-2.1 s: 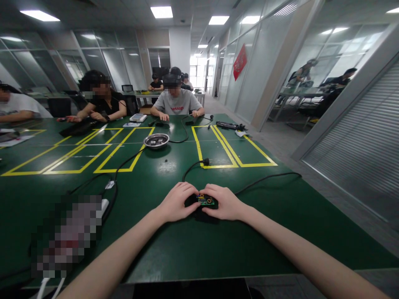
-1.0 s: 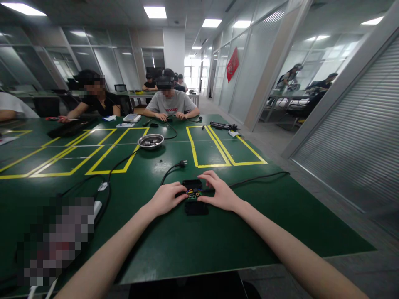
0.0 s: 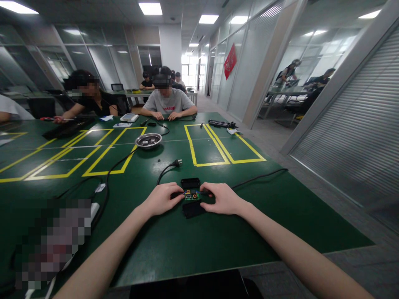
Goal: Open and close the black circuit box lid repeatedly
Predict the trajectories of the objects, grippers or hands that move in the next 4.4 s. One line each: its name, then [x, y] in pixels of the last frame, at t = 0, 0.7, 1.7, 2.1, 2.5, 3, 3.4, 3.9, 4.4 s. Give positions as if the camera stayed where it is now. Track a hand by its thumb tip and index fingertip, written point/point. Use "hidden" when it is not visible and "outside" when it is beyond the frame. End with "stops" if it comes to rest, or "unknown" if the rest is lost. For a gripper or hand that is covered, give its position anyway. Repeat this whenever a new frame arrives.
circuit board with attached black power cord: [191, 195] [191, 191] [192, 200] [194, 205] [192, 200] [191, 199] stops
black circuit box base: [194, 210] [194, 210] [194, 207] [195, 209] [193, 204] [192, 202] stops
left hand: [183, 196]/[183, 196] [183, 192]/[184, 193] [183, 205]/[180, 202] [182, 209]/[183, 206] [181, 203]/[181, 202] [180, 200]/[179, 204] [180, 197]/[182, 198] [176, 198]/[179, 198] [187, 204]/[188, 177]
right hand: [203, 205]/[201, 194] [202, 189]/[206, 193] [205, 194]/[203, 198] [206, 197]/[206, 202] [203, 196]/[202, 200] [202, 192]/[203, 198] [202, 189]/[203, 194] [201, 187]/[197, 184] [202, 184]/[195, 176]

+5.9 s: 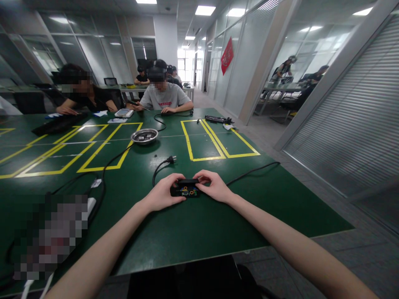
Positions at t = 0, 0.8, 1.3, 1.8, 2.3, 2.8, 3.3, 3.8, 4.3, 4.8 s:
black circuit box lid: [188, 183] [189, 189] [190, 189] [192, 187] [189, 184] [192, 187] [193, 186] [198, 174] [245, 153] [241, 153]
black circuit box base: [190, 194] [190, 194] [190, 193] [192, 191] [189, 189] [192, 191] [193, 190] [198, 177] [245, 157] [241, 156]
left hand: [183, 198]/[185, 181] [184, 195]/[185, 188] [187, 196]/[187, 189] [190, 194]/[190, 184] [190, 183]/[187, 191] [191, 196]/[187, 186] [190, 193]/[188, 188] [184, 184]/[185, 173] [184, 188]/[188, 182] [185, 189]/[189, 184]
right hand: [197, 185]/[193, 181] [196, 197]/[190, 187] [193, 195]/[191, 188] [193, 193]/[191, 187] [197, 190]/[191, 191] [195, 193]/[190, 186] [193, 196]/[187, 183] [201, 181]/[194, 167] [239, 156]/[243, 150] [238, 158]/[239, 151]

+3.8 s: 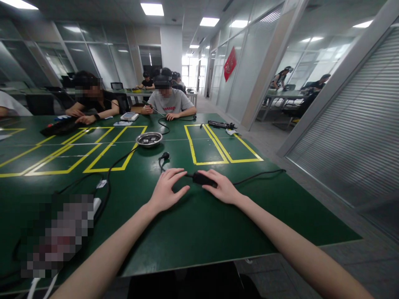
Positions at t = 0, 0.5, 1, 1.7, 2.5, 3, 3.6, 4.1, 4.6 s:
circuit board with attached black power cord: hidden hidden hidden hidden [246, 161] [247, 159] [252, 157] [226, 169] [196, 195]
black circuit box lid: [201, 178] [248, 159] [244, 158] [244, 157] [247, 156] [247, 156] [232, 161] [219, 166] [209, 170]
black circuit box base: [201, 181] [248, 162] [244, 161] [245, 161] [247, 165] [247, 164] [246, 163] [220, 172] [193, 214]
left hand: [187, 187]/[188, 176] [187, 192]/[191, 186] [188, 192]/[191, 187] [187, 192]/[191, 187] [188, 194]/[191, 190] [188, 195]/[192, 190] [189, 195]/[192, 191] [189, 194]/[194, 184] [192, 205]/[196, 189]
right hand: [204, 184]/[198, 171] [242, 161]/[246, 155] [240, 163]/[242, 156] [244, 162]/[246, 156] [253, 156]/[252, 159] [247, 158]/[254, 155] [247, 159]/[252, 156] [222, 174]/[222, 170] [194, 202]/[193, 193]

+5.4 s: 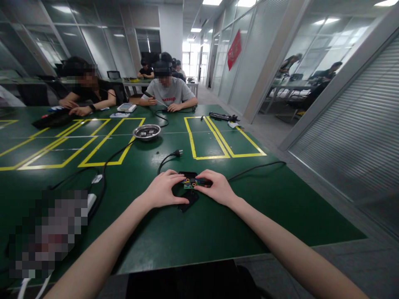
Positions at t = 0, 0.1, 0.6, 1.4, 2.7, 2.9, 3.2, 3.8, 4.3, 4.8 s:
circuit board with attached black power cord: [191, 183] [191, 182] [189, 186] [187, 183] [190, 193] stops
left hand: [187, 203]/[187, 180] [187, 203]/[187, 179] [189, 191]/[183, 179] [177, 183]/[178, 185] [182, 202]/[181, 189] [181, 200]/[180, 192] [179, 190]/[178, 189] [177, 187]/[179, 188] [180, 184]/[181, 185] [184, 184]/[182, 185]
right hand: [195, 187]/[195, 181] [195, 185]/[198, 181] [194, 194]/[197, 188] [197, 189]/[192, 179] [205, 187]/[208, 193] [205, 188]/[204, 192] [204, 186]/[201, 190] [202, 186]/[197, 187] [201, 186]/[195, 184] [199, 182]/[193, 177]

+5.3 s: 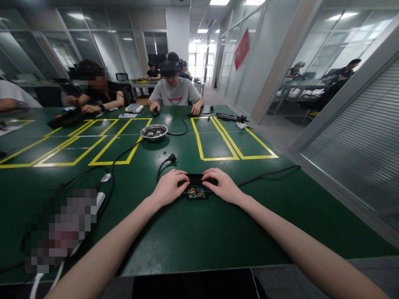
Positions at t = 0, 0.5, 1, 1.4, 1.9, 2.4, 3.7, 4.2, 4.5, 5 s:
black circuit box lid: [195, 179] [197, 180] [196, 188] [195, 189] [197, 189] [199, 189] [193, 188] [198, 185] stops
black circuit box base: [197, 197] [197, 197] [197, 197] [196, 196] [196, 196] [199, 193] [194, 192] [198, 190] stops
left hand: [187, 183]/[189, 185] [189, 183]/[194, 181] [192, 204]/[197, 184] [191, 201]/[194, 186] [191, 201]/[194, 187] [194, 195]/[195, 187] [196, 190]/[196, 187] [195, 188]/[193, 184] [195, 190]/[195, 183] [196, 189]/[198, 185]
right hand: [204, 183]/[202, 181] [204, 184]/[199, 180] [202, 189]/[198, 187] [201, 191]/[198, 189] [201, 194]/[198, 191] [202, 196]/[195, 187] [200, 196]/[194, 187] [199, 196]/[194, 183] [199, 190]/[196, 183] [199, 190]/[196, 184]

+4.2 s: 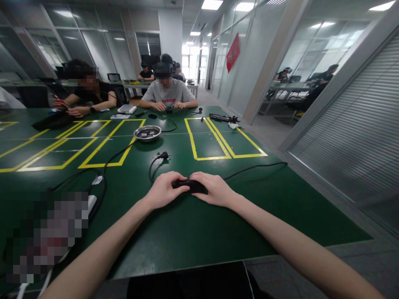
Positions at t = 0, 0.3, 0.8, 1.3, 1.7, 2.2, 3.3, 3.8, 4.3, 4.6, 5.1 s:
circuit board with attached black power cord: hidden hidden hidden hidden hidden hidden hidden [255, 155] [251, 158] [209, 171] [196, 189]
black circuit box lid: [192, 184] [190, 183] [193, 184] [203, 168] [249, 147] [245, 153] [253, 154] [247, 155] [241, 155] [201, 167] [191, 182]
black circuit box base: [193, 189] [190, 187] [193, 187] [202, 173] [249, 150] [245, 157] [248, 158] [249, 159] [247, 162] [205, 178] [197, 205]
left hand: [189, 187]/[187, 184] [189, 190]/[189, 183] [190, 189]/[192, 184] [186, 187]/[190, 173] [187, 191]/[191, 184] [187, 192]/[191, 187] [188, 192]/[191, 188] [188, 193]/[192, 189] [188, 192]/[192, 190] [188, 191]/[192, 178] [190, 203]/[187, 191]
right hand: [193, 195]/[188, 182] [193, 190]/[190, 183] [193, 189]/[190, 183] [205, 175]/[200, 162] [247, 151]/[252, 144] [243, 156]/[246, 149] [249, 156]/[255, 153] [249, 155]/[258, 151] [241, 158]/[247, 155] [205, 180]/[204, 169] [197, 195]/[193, 188]

